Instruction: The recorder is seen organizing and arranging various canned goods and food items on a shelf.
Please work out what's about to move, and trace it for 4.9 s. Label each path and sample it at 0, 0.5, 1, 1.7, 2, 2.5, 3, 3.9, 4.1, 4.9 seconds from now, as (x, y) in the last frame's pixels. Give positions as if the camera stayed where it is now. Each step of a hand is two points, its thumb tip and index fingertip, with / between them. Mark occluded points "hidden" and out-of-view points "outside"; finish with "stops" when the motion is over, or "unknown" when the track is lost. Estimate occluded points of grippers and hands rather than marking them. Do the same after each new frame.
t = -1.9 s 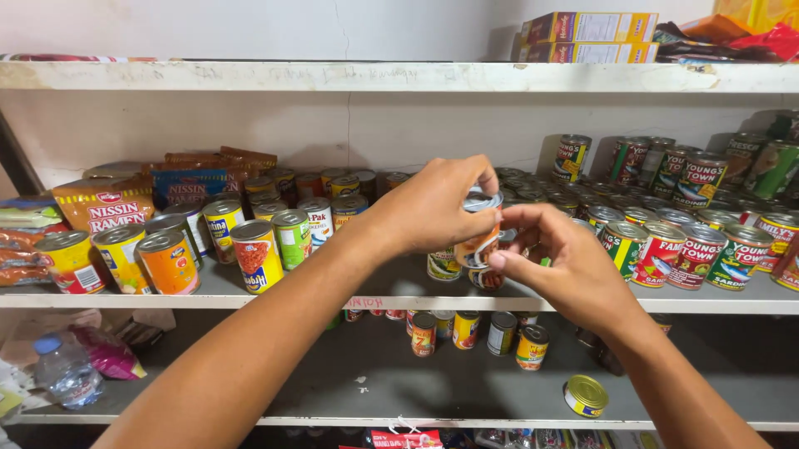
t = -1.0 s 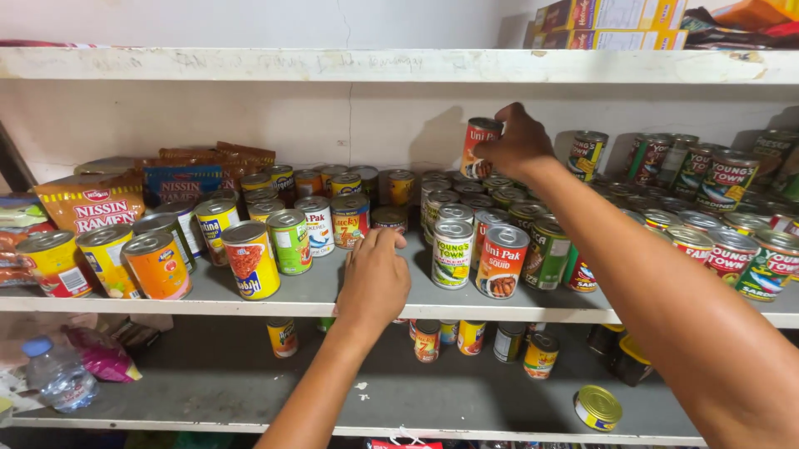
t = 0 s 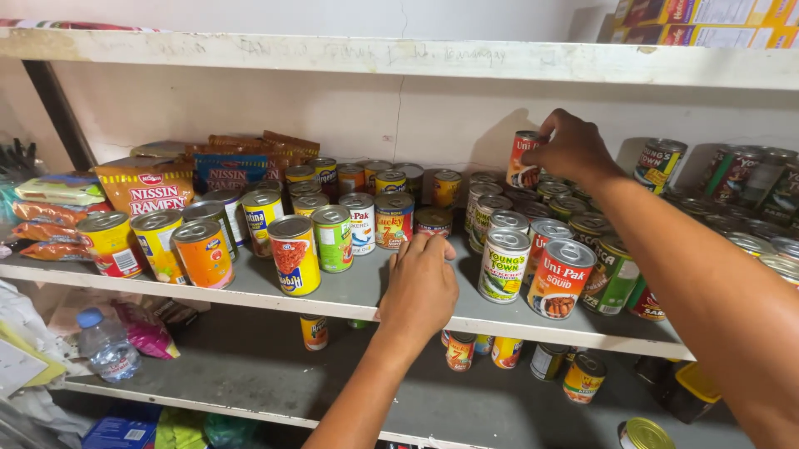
Argentina corned beef can: hidden hidden hidden hidden hidden (390, 195) (390, 195) (412, 223) (420, 222) (431, 234)
left hand: (445, 265)/(448, 254) (445, 266)/(448, 253) (444, 262)/(443, 250) (352, 224)/(353, 201) (337, 225)/(341, 198) (371, 203)/(358, 201) (352, 196)/(340, 179) (445, 185)/(433, 188) (455, 213)/(467, 163) (403, 216)/(416, 182)
right hand: (525, 161)/(546, 139) (533, 154)/(545, 142) (537, 142)/(546, 115) (393, 236)/(408, 206) (383, 236)/(412, 190) (365, 256)/(358, 227) (380, 248)/(380, 244) (397, 231)/(435, 215) (390, 231)/(437, 222) (411, 251)/(452, 228)

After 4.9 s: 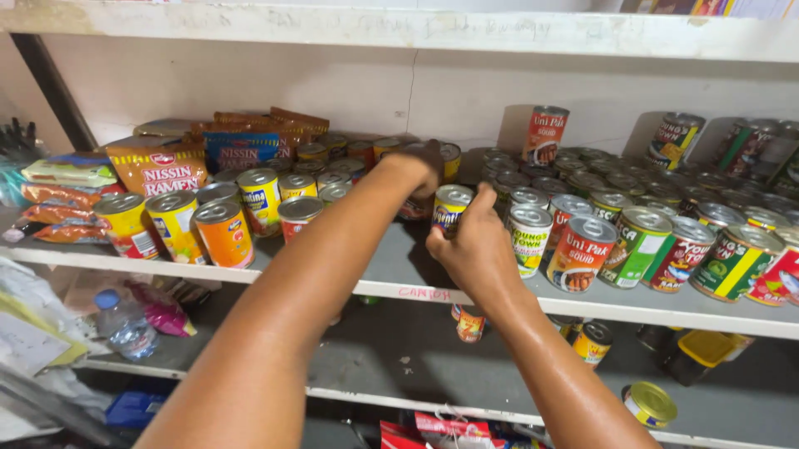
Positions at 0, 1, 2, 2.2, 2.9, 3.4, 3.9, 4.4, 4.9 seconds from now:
small yellow-orange can: (447, 162) hidden hidden hidden (443, 166) (436, 169) (424, 161) (433, 166) (441, 170)
Argentina corned beef can: (451, 212) (469, 222) (466, 169) (467, 177) (466, 184) (466, 184) (466, 184) (459, 170) (466, 165)
left hand: (414, 194)/(426, 159) (438, 229)/(442, 214) (446, 161)/(445, 150) (448, 156)/(446, 138) (425, 186)/(412, 162) (394, 196)/(387, 178) (412, 171)/(407, 141) (440, 158)/(441, 144) (436, 159)/(442, 141)
right hand: (432, 230)/(474, 205) (459, 208)/(481, 184) (465, 158)/(478, 144) (470, 166)/(478, 151) (447, 174)/(451, 131) (436, 170)/(439, 144) (431, 163)/(436, 146) (471, 165)/(461, 133) (477, 165)/(468, 139)

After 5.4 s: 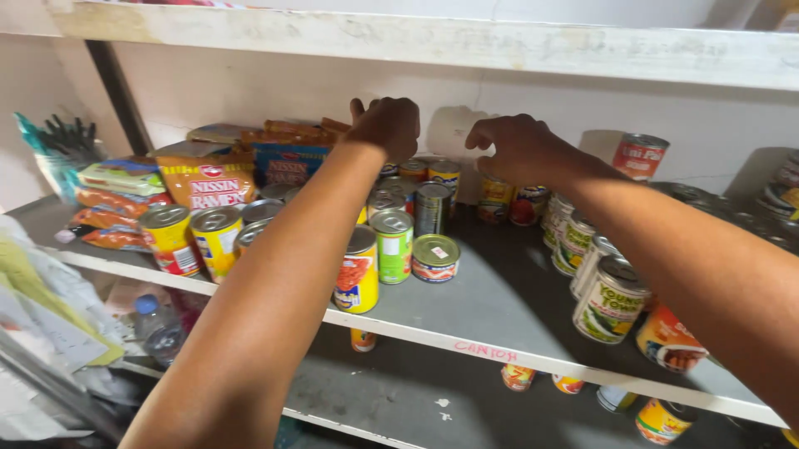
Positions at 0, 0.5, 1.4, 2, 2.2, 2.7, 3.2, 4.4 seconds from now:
Argentina corned beef can: hidden hidden (385, 123) (505, 168) (537, 209) (532, 208) (544, 219) (544, 219)
yellow Argentina meat loaf can: hidden hidden (290, 132) (403, 222) (451, 283) (451, 247) (407, 203) (545, 237)
left hand: (402, 141)/(410, 138) (356, 170)/(364, 144) (348, 127)/(347, 100) (424, 125)/(418, 89) (463, 143)/(452, 131) (468, 157)/(446, 139) (429, 128)/(405, 128) (515, 194)/(502, 183)
right hand: (484, 166)/(477, 145) (394, 166)/(397, 144) (399, 117)/(401, 119) (527, 136)/(533, 130) (548, 182)/(550, 178) (538, 192)/(538, 183) (538, 249)/(542, 235) (500, 324)/(502, 313)

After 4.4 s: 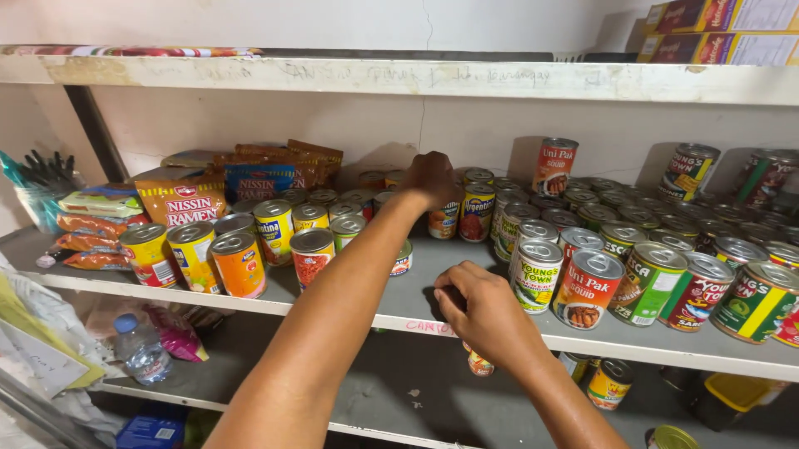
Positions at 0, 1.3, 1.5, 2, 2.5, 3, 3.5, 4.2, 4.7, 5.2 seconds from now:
yellow Argentina meat loaf can: hidden (412, 190) (419, 183) (437, 231) stops
yellow Wow can: (311, 218) (311, 218) (311, 218) (311, 218) (311, 218) (311, 218) (311, 218) (311, 218) (311, 214) (375, 190)
left hand: (458, 195)/(447, 187) (417, 167)/(413, 158) (427, 155)/(426, 149) (448, 213)/(451, 192) (436, 229)/(440, 199) (445, 220)/(437, 200) (393, 174)/(392, 158) (322, 172)/(316, 163) (322, 217)/(312, 199) (394, 172)/(366, 121)
right hand: (440, 296)/(442, 288) (439, 295)/(443, 289) (439, 294)/(445, 288) (438, 295)/(443, 289) (441, 296)/(444, 288) (438, 295)/(444, 288) (442, 296)/(445, 288) (441, 292)/(444, 281) (442, 290)/(446, 281) (417, 228)/(433, 206)

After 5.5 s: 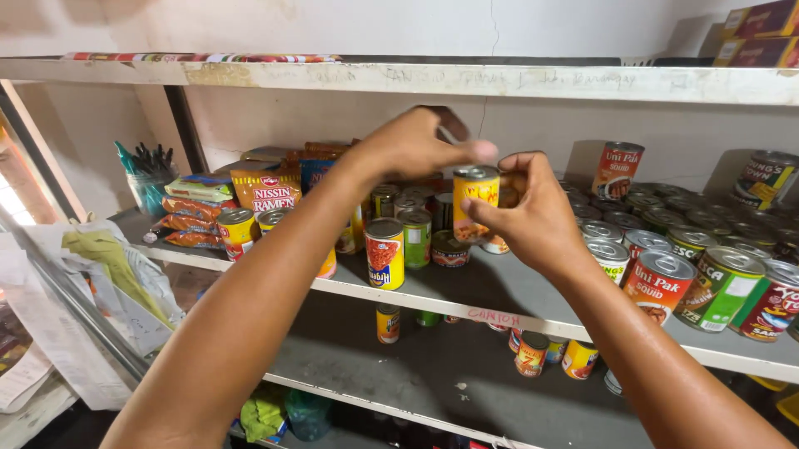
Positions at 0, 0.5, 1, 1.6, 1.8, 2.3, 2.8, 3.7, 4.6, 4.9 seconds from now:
yellow Wow can: (474, 203) (501, 223) (539, 213) (573, 206) (559, 216) (560, 217) hidden hidden (518, 215) (518, 215)
red and yellow 555 sardines can: hidden hidden (368, 167) (515, 218) (520, 235) (528, 242) (537, 245) (535, 248) outside outside
left hand: (487, 158)/(457, 142) (365, 201)/(362, 202) (380, 143)/(367, 125) (544, 190)/(530, 169) (537, 220)/(530, 195) (543, 230)/(538, 205) (542, 233)/(538, 223) (541, 264)/(520, 216) outside outside
right hand: (470, 203)/(503, 167) (497, 225)/(512, 184) (537, 213)/(554, 174) (577, 206)/(576, 170) (565, 215)/(566, 182) (558, 224)/(554, 199) (587, 211)/(574, 195) (533, 237)/(548, 226) outside outside

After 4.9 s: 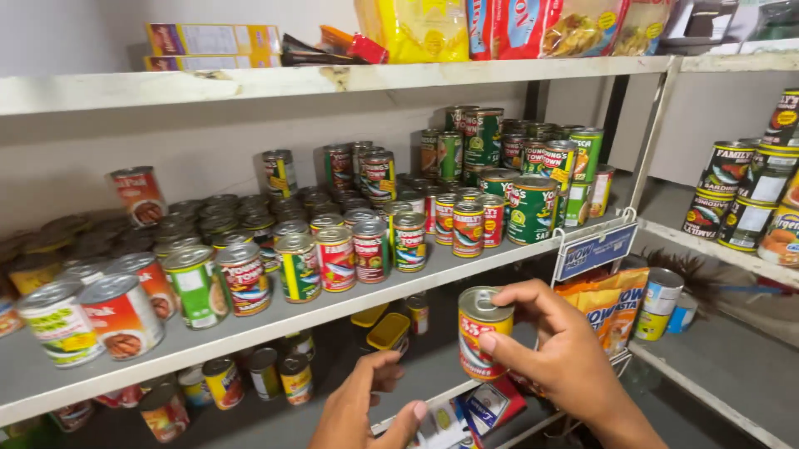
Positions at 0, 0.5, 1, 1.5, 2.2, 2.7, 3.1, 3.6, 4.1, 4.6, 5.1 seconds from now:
red and yellow 555 sardines can: (484, 333) (586, 297) (601, 293) (543, 303) (508, 310) (508, 305) (499, 297) (458, 217) (448, 218) (440, 216) (440, 216)
left hand: (419, 404)/(395, 346) (496, 405)/(463, 360) (543, 381)/(511, 338) (564, 352)/(515, 310) (530, 348)/(482, 309) (525, 337)/(486, 301) (513, 330)/(474, 293) (510, 344)/(473, 313) (517, 351)/(483, 321) (515, 357)/(483, 332) (445, 392)/(418, 362)
right hand: (488, 337)/(495, 300) (590, 305)/(592, 273) (606, 296)/(607, 266) (549, 308)/(544, 273) (516, 319)/(508, 280) (517, 314)/(511, 272) (507, 314)/(505, 267) (453, 227)/(465, 201) (450, 228)/(454, 205) (452, 220)/(446, 206) (474, 153)/(467, 152)

